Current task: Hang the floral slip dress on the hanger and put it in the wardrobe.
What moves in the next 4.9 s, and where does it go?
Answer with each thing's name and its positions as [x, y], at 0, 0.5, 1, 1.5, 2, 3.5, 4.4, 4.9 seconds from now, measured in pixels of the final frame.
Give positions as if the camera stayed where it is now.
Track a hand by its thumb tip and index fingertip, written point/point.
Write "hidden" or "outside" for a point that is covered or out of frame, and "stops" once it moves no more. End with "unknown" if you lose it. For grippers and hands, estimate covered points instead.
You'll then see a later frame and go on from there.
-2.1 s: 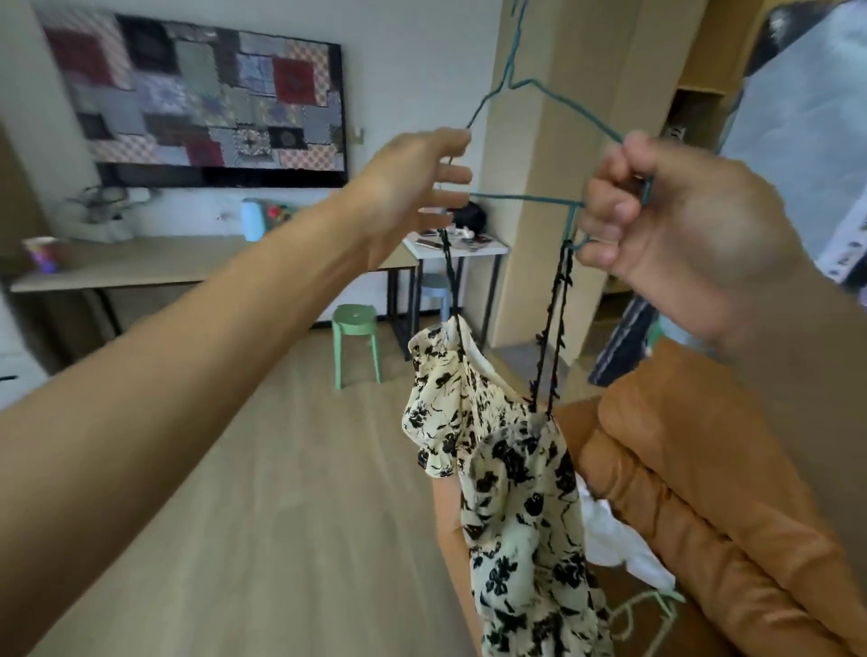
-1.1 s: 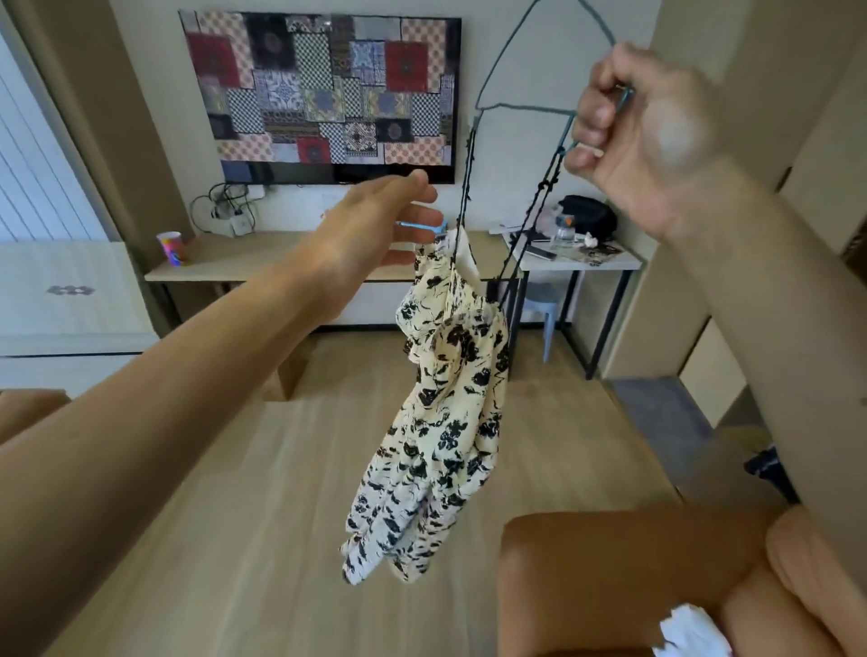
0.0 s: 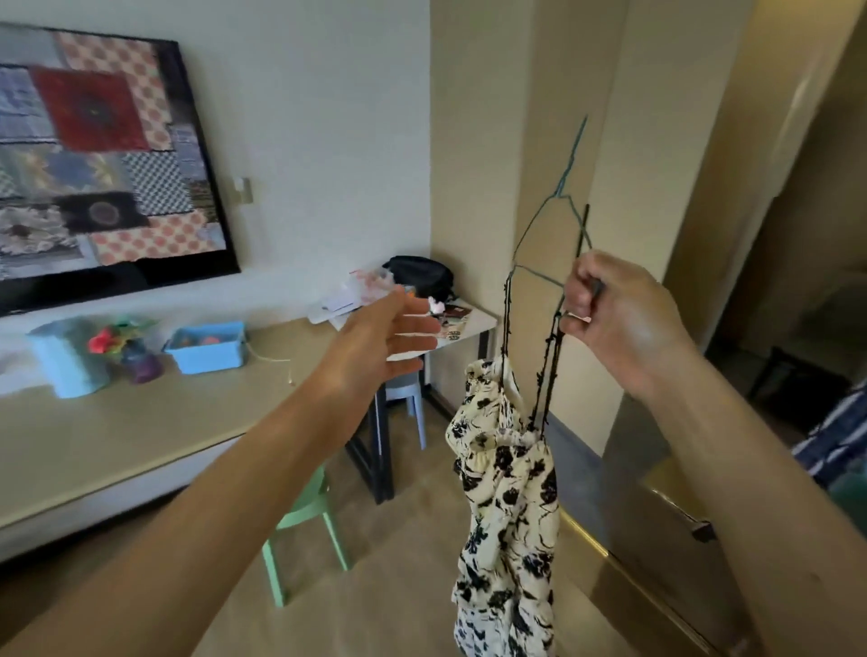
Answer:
cream and black floral slip dress: [505, 522] [514, 382] [533, 309] [601, 294] [676, 265] [708, 218] [633, 178] [617, 179]
thin teal wire hanger: [555, 241] [584, 200] [592, 176] [660, 181] [729, 158] [708, 151] [646, 121] [626, 127]
left hand: [398, 288]/[432, 311] [497, 227]/[519, 244] [547, 195]/[563, 207] [616, 202]/[630, 212] [692, 184]/[705, 190] [702, 168]/[706, 168] [645, 126]/[645, 128] [626, 132]/[629, 134]
right hand: [580, 265]/[591, 281] [590, 218]/[586, 226] [600, 189]/[593, 197] [663, 192]/[655, 198] [740, 164]/[734, 172] [727, 154]/[730, 157] [653, 119]/[657, 122] [631, 124]/[635, 127]

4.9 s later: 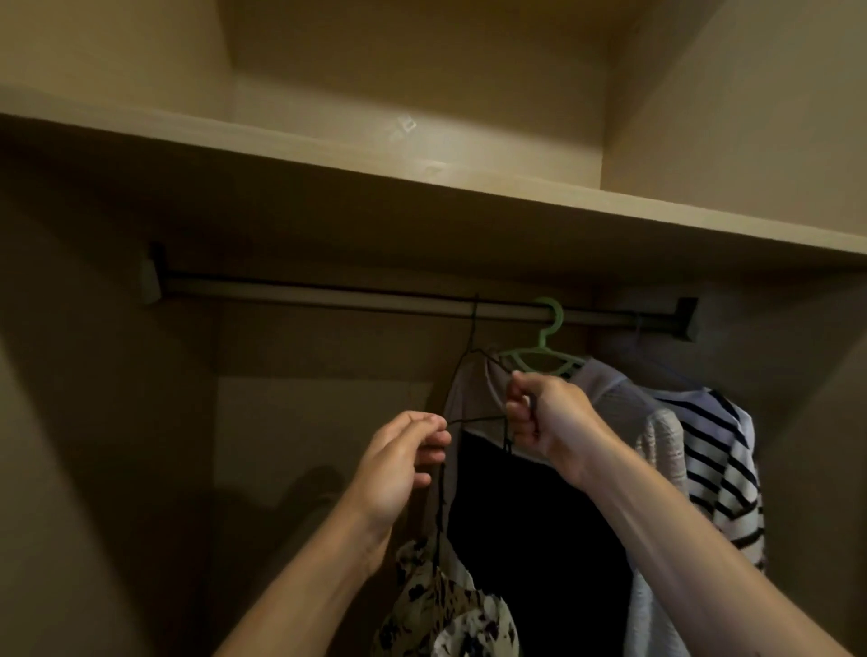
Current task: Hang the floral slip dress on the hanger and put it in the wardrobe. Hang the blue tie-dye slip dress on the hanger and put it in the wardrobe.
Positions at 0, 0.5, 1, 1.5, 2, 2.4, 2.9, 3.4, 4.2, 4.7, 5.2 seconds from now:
cream and black floral slip dress: [447, 616] outside outside outside hidden hidden hidden hidden hidden hidden hidden
thin teal wire hanger: [477, 386] [507, 407] [538, 421] [538, 421] hidden hidden hidden hidden hidden hidden hidden
left hand: [429, 419]/[450, 427] [450, 482]/[473, 491] [448, 640]/[474, 638] unknown
right hand: [513, 375]/[514, 392] [533, 422]/[529, 430] [559, 602]/[565, 561] outside unknown

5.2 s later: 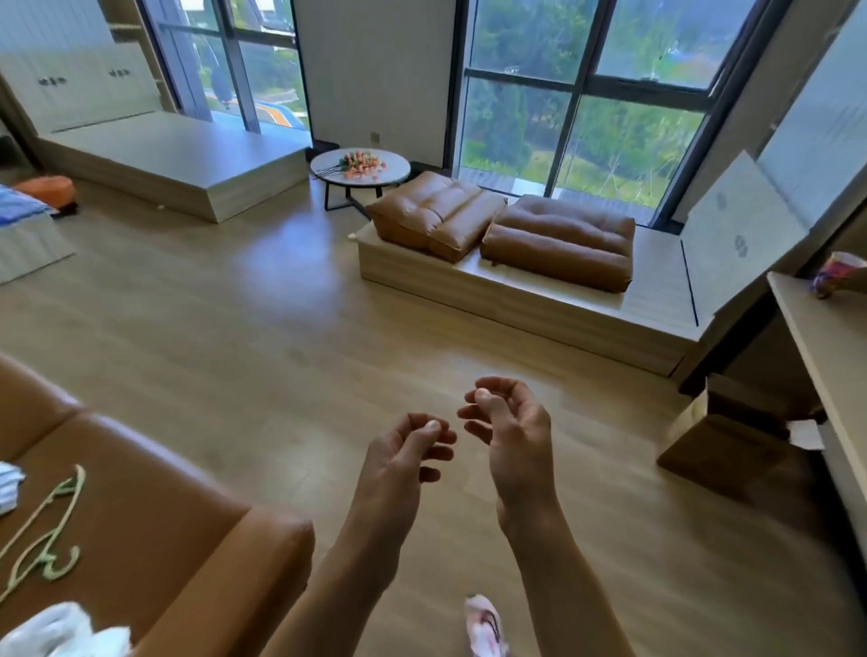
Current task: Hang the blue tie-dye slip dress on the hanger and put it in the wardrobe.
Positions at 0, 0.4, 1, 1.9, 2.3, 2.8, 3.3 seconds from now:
left hand: [431, 422]/[453, 430] [403, 281]/[419, 284] [230, 218]/[243, 219] outside outside outside outside
right hand: [483, 392]/[474, 387] [442, 243]/[435, 244] [251, 205]/[245, 204] outside outside outside outside

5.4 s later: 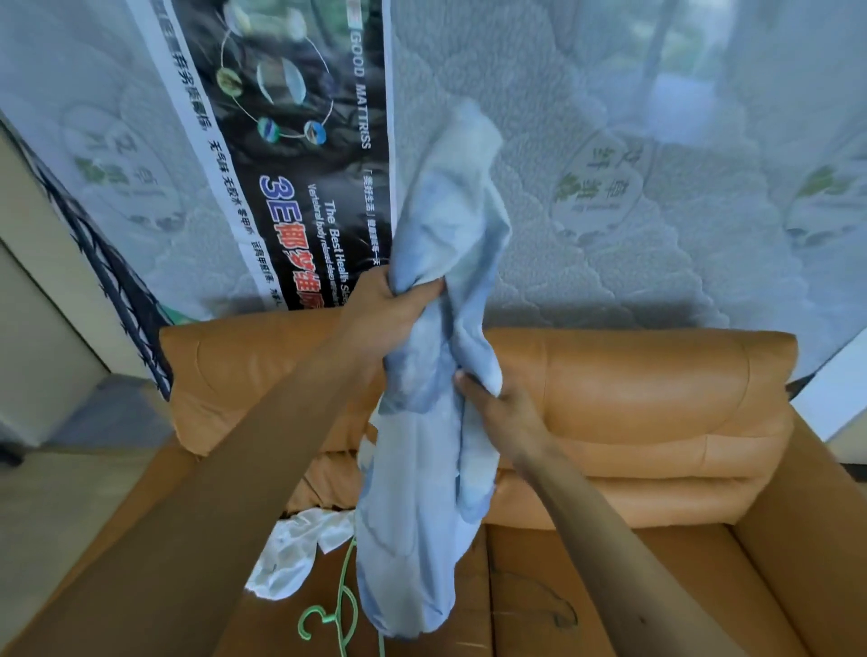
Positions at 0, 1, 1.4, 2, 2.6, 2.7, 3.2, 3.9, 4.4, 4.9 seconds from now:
blue tie-dye slip dress: [431, 393] [408, 414] [371, 410] [420, 489] [495, 391] [476, 417] [428, 473] [466, 461] [444, 500] [481, 466]
left hand: [440, 279]/[438, 296] [340, 194]/[343, 177] [362, 213]/[383, 184] [330, 321]/[322, 310] [441, 384]/[451, 392] [442, 335]/[459, 340] [486, 286]/[466, 283] [367, 318]/[396, 316] [458, 368]/[433, 362] [368, 367]/[352, 365]
right hand: [464, 376]/[456, 386] [476, 319]/[447, 308] [414, 391]/[398, 383] [407, 275]/[404, 288] [507, 162]/[503, 165] [477, 251]/[490, 240] [474, 388]/[461, 377] [501, 338]/[487, 354] [488, 344]/[497, 364] [506, 296]/[510, 324]

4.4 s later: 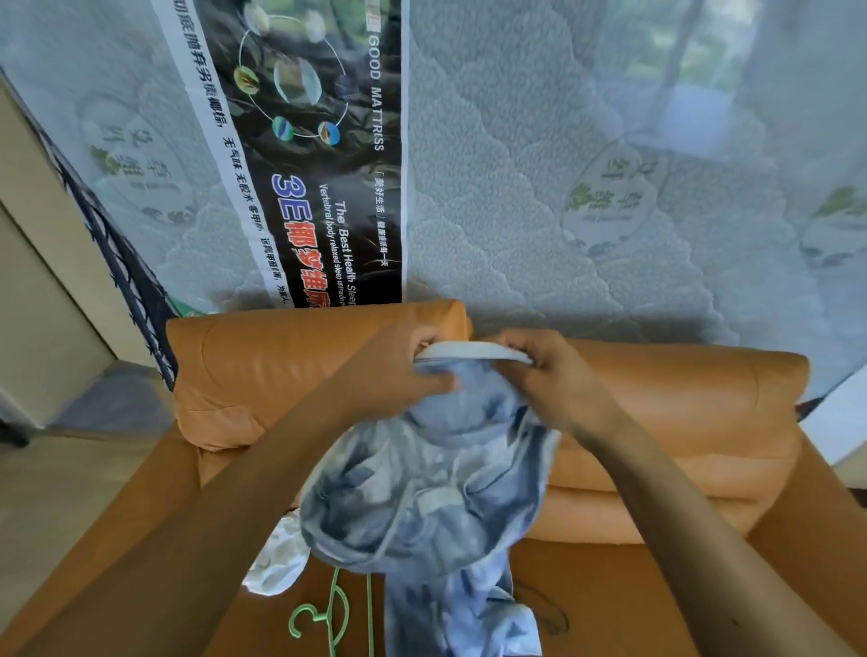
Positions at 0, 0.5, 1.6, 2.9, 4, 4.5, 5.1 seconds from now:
blue tie-dye slip dress: [440, 508] [476, 475] [479, 510] [469, 537] [475, 558] [502, 562] [462, 557]
dark teal wire hanger: [539, 605] [539, 605] [539, 605] [539, 605] [547, 656] [639, 606] [582, 409]
left hand: [460, 378]/[434, 370] [369, 371]/[353, 369] [402, 324]/[386, 354] [391, 516]/[405, 516] [470, 565]/[473, 570] [455, 537]/[469, 534] [393, 411]/[421, 389]
right hand: [491, 354]/[500, 375] [512, 307]/[515, 336] [602, 305]/[611, 338] [565, 600]/[567, 586] [524, 615]/[527, 627] [653, 604]/[664, 651] [679, 434]/[648, 485]

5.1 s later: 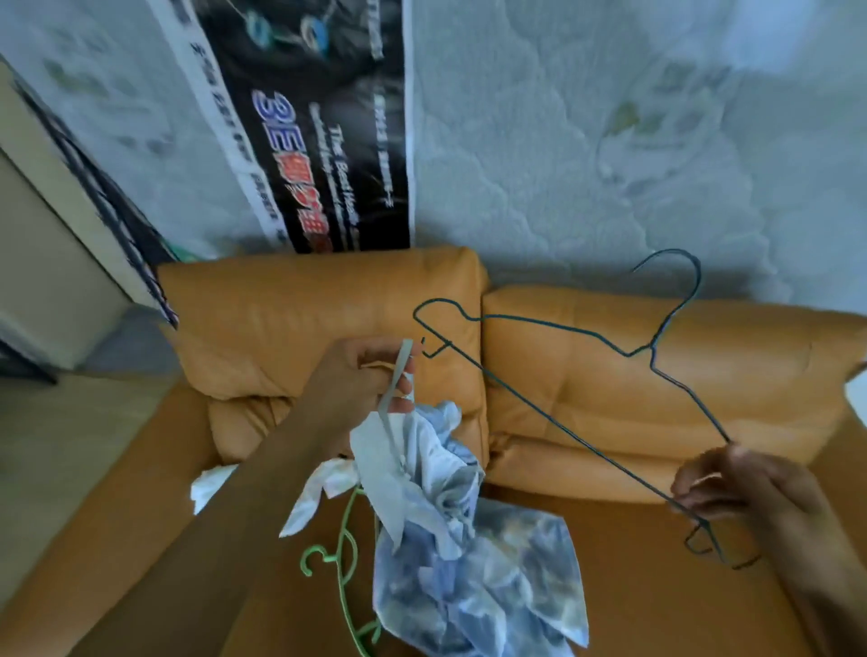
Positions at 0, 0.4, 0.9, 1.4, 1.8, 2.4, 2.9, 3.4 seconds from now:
blue tie-dye slip dress: [461, 549] [411, 524] [421, 538] [440, 567] [454, 575] [438, 544] [474, 535] [527, 478]
dark teal wire hanger: [610, 386] [604, 331] [564, 303] [524, 315] [559, 277] [577, 242] [428, 141] [457, 76]
left hand: [388, 383]/[420, 359] [362, 331]/[378, 318] [352, 316]/[361, 326] [393, 248]/[372, 238] [495, 215]/[434, 265] [497, 160]/[412, 199] [334, 78]/[254, 136] outside/[267, 84]
right hand: [731, 427]/[683, 479] [755, 339]/[699, 399] [723, 319]/[669, 382] [669, 308]/[630, 370] [767, 295]/[725, 303] [456, 518]/[481, 527] [645, 375]/[633, 352] [682, 214]/[681, 176]

